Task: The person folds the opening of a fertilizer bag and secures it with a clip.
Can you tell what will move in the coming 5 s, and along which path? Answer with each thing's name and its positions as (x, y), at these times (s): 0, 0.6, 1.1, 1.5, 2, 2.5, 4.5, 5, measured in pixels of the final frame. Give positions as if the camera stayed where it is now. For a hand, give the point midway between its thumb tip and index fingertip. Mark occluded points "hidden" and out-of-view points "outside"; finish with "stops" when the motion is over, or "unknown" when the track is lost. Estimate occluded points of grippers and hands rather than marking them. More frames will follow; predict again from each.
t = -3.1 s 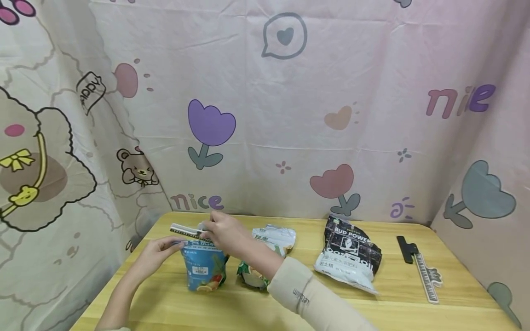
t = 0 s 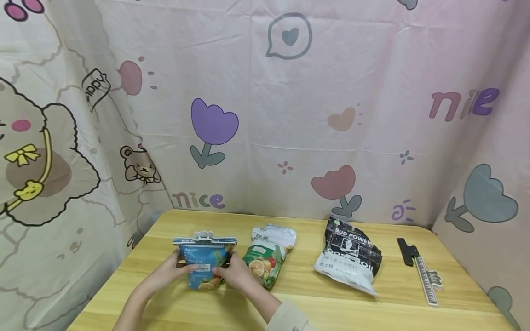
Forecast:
blue fertilizer bag: (205, 265) (202, 262) (203, 254) stops
white piano-key clip: (205, 240) (202, 235) (205, 224) (206, 223) (213, 233) stops
left hand: (187, 258) (182, 257) (184, 255) (184, 255) (189, 254) (183, 250) (251, 265) (253, 263)
right hand: (214, 262) (210, 261) (212, 258) (210, 258) (203, 266) (200, 260) (287, 247) (282, 246)

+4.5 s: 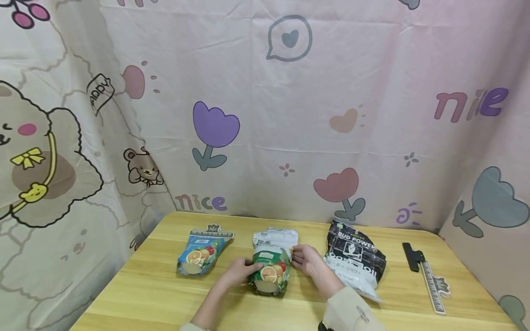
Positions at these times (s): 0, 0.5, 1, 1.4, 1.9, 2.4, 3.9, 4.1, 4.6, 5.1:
green and white fertilizer bag: (272, 261) (272, 261) (279, 253) (285, 249) (286, 258) (286, 263) (285, 261) (285, 263) stops
left hand: (252, 269) (254, 266) (261, 261) (267, 256) (267, 252) (265, 241) (272, 237) (277, 244) (282, 246) (280, 250)
right hand: (288, 250) (284, 250) (294, 235) (304, 229) (306, 239) (302, 245) (300, 241) (294, 247) (286, 246) (287, 250)

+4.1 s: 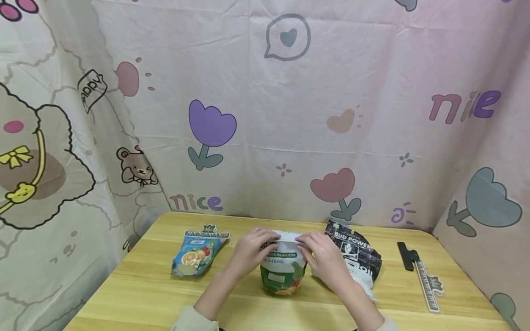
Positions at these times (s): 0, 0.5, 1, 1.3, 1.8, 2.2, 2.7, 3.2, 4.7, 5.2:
left hand: (274, 245) (280, 247) (277, 250) (278, 254) (278, 255) (278, 255) (279, 250) (271, 248) (275, 256) (272, 255)
right hand: (292, 247) (284, 246) (284, 250) (280, 254) (283, 257) (283, 256) (282, 250) (290, 249) (280, 255) (289, 256)

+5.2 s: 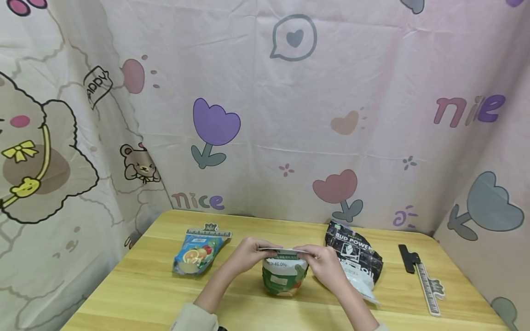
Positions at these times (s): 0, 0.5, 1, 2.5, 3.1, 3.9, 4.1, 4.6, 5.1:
green and white fertilizer bag: (284, 271) (284, 271) (284, 271) (283, 271) (284, 271) (283, 269) (284, 269) (280, 263) (274, 262)
left hand: (274, 255) (271, 255) (271, 254) (278, 252) (273, 251) (262, 251) (263, 252) (258, 245) (259, 243)
right hand: (291, 256) (294, 256) (294, 255) (283, 252) (290, 250) (303, 251) (304, 251) (296, 247) (286, 246)

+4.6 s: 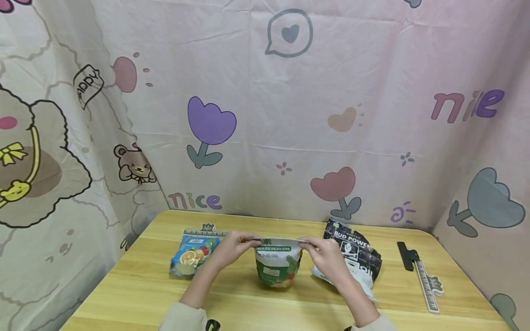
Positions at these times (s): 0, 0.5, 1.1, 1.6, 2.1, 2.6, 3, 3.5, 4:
left hand: (256, 245) (256, 244) (267, 249) (268, 249) (268, 251) (269, 248) stops
right hand: (294, 246) (284, 246) (271, 250) (274, 249) (273, 251) (272, 249) (272, 246) (275, 246) (276, 245)

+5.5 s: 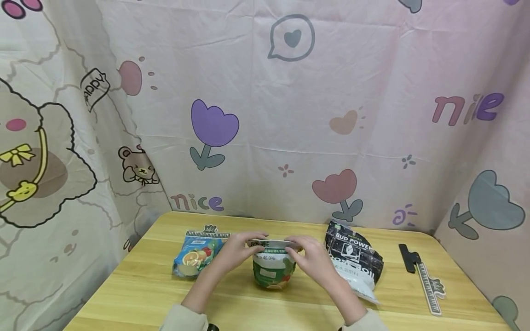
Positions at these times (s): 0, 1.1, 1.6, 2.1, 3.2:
right hand: (281, 247) (276, 251) (277, 252) (280, 252) (386, 205)

